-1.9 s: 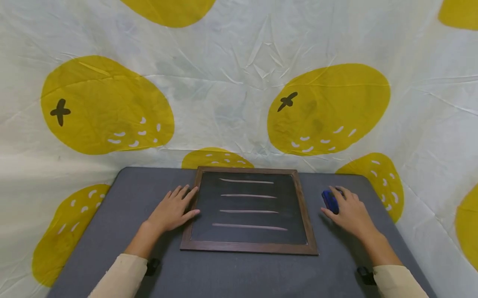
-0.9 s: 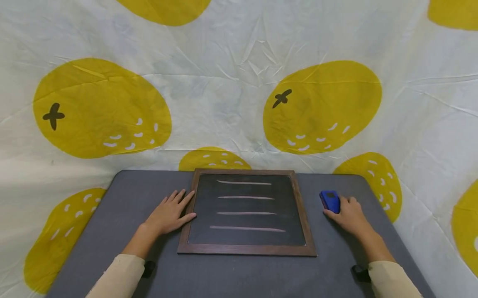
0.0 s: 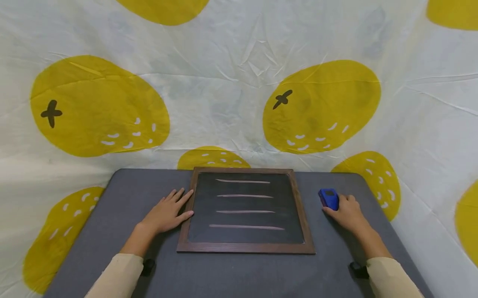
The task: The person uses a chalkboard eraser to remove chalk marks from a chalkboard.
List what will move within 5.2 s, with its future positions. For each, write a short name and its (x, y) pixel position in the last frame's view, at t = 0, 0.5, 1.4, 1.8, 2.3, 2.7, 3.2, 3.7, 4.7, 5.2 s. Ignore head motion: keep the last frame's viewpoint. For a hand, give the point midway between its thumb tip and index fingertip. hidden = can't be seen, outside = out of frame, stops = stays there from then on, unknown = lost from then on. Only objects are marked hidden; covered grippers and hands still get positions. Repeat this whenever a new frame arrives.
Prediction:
blue chalkboard eraser: (329, 199) (332, 192) (310, 183) (294, 179) (287, 179) (280, 179) (271, 177) (260, 177) (227, 179) (207, 179)
right hand: (339, 204) (340, 196) (318, 183) (303, 180) (295, 179) (288, 179) (278, 176) (266, 177) (231, 179) (212, 179)

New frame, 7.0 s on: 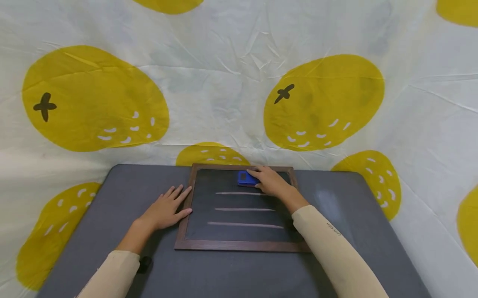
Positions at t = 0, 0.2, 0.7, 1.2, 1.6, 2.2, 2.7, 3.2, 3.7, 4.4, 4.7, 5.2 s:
blue chalkboard eraser: (249, 178) (259, 179) (273, 178) (273, 178) (266, 178) (239, 179) (224, 175) (210, 174) (206, 174) (209, 177) (221, 178) (241, 177)
right hand: (255, 178) (266, 179) (280, 178) (280, 178) (272, 179) (244, 178) (229, 176) (215, 174) (211, 174) (216, 178) (228, 178) (248, 178)

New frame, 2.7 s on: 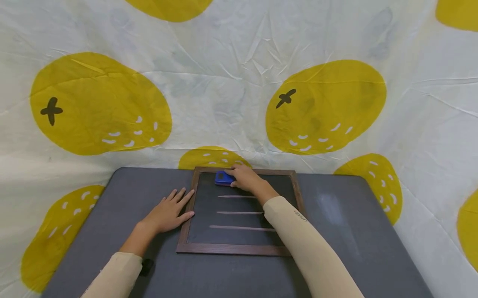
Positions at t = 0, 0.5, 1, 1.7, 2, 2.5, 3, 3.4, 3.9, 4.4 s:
blue chalkboard eraser: (226, 178) (212, 176) (208, 177) (211, 180) (223, 181) (243, 180) (266, 180) (274, 180) (275, 185) (276, 200)
right hand: (231, 179) (217, 177) (213, 177) (217, 181) (229, 181) (250, 181) (273, 180) (282, 180) (282, 187) (283, 201)

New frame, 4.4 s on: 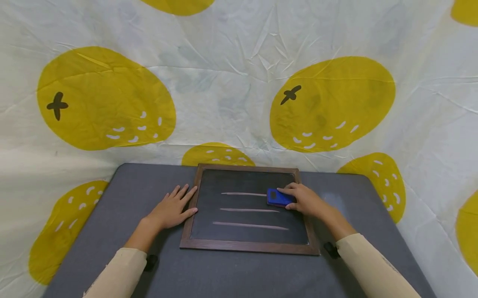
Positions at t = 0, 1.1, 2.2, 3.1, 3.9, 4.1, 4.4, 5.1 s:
blue chalkboard eraser: (279, 197) (255, 194) (211, 191) (209, 192) (241, 194) (253, 196) (272, 197) (279, 197)
right hand: (286, 198) (260, 195) (217, 191) (215, 193) (248, 196) (261, 196) (279, 197) (286, 198)

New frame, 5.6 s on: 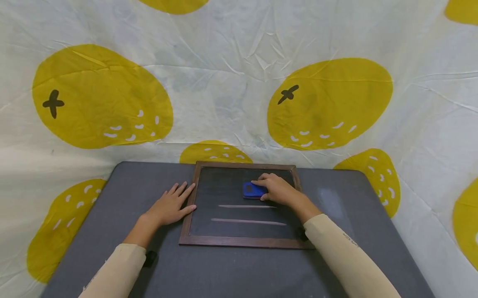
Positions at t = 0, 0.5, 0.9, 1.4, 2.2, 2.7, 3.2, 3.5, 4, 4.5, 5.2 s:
blue chalkboard eraser: (255, 190) (230, 188) (214, 186) (207, 183) (207, 189) (223, 189) (244, 193) (259, 194) (278, 195) (278, 199) (277, 210)
right hand: (260, 192) (235, 190) (218, 188) (213, 184) (213, 190) (229, 189) (251, 194) (266, 196) (285, 196) (284, 201) (283, 211)

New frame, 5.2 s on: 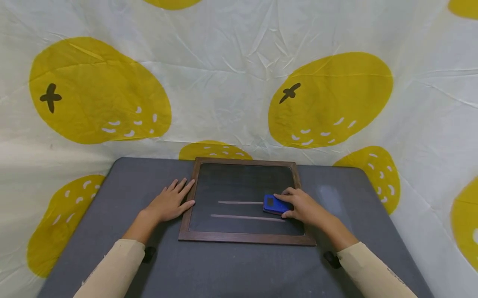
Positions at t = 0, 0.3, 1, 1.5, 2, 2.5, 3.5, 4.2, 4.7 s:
blue chalkboard eraser: (277, 205) (274, 205) (248, 202) (222, 199) (207, 192) (205, 193) (212, 202) (253, 205) (276, 207)
right hand: (283, 206) (279, 207) (252, 204) (227, 201) (211, 193) (209, 194) (218, 204) (259, 206) (282, 208)

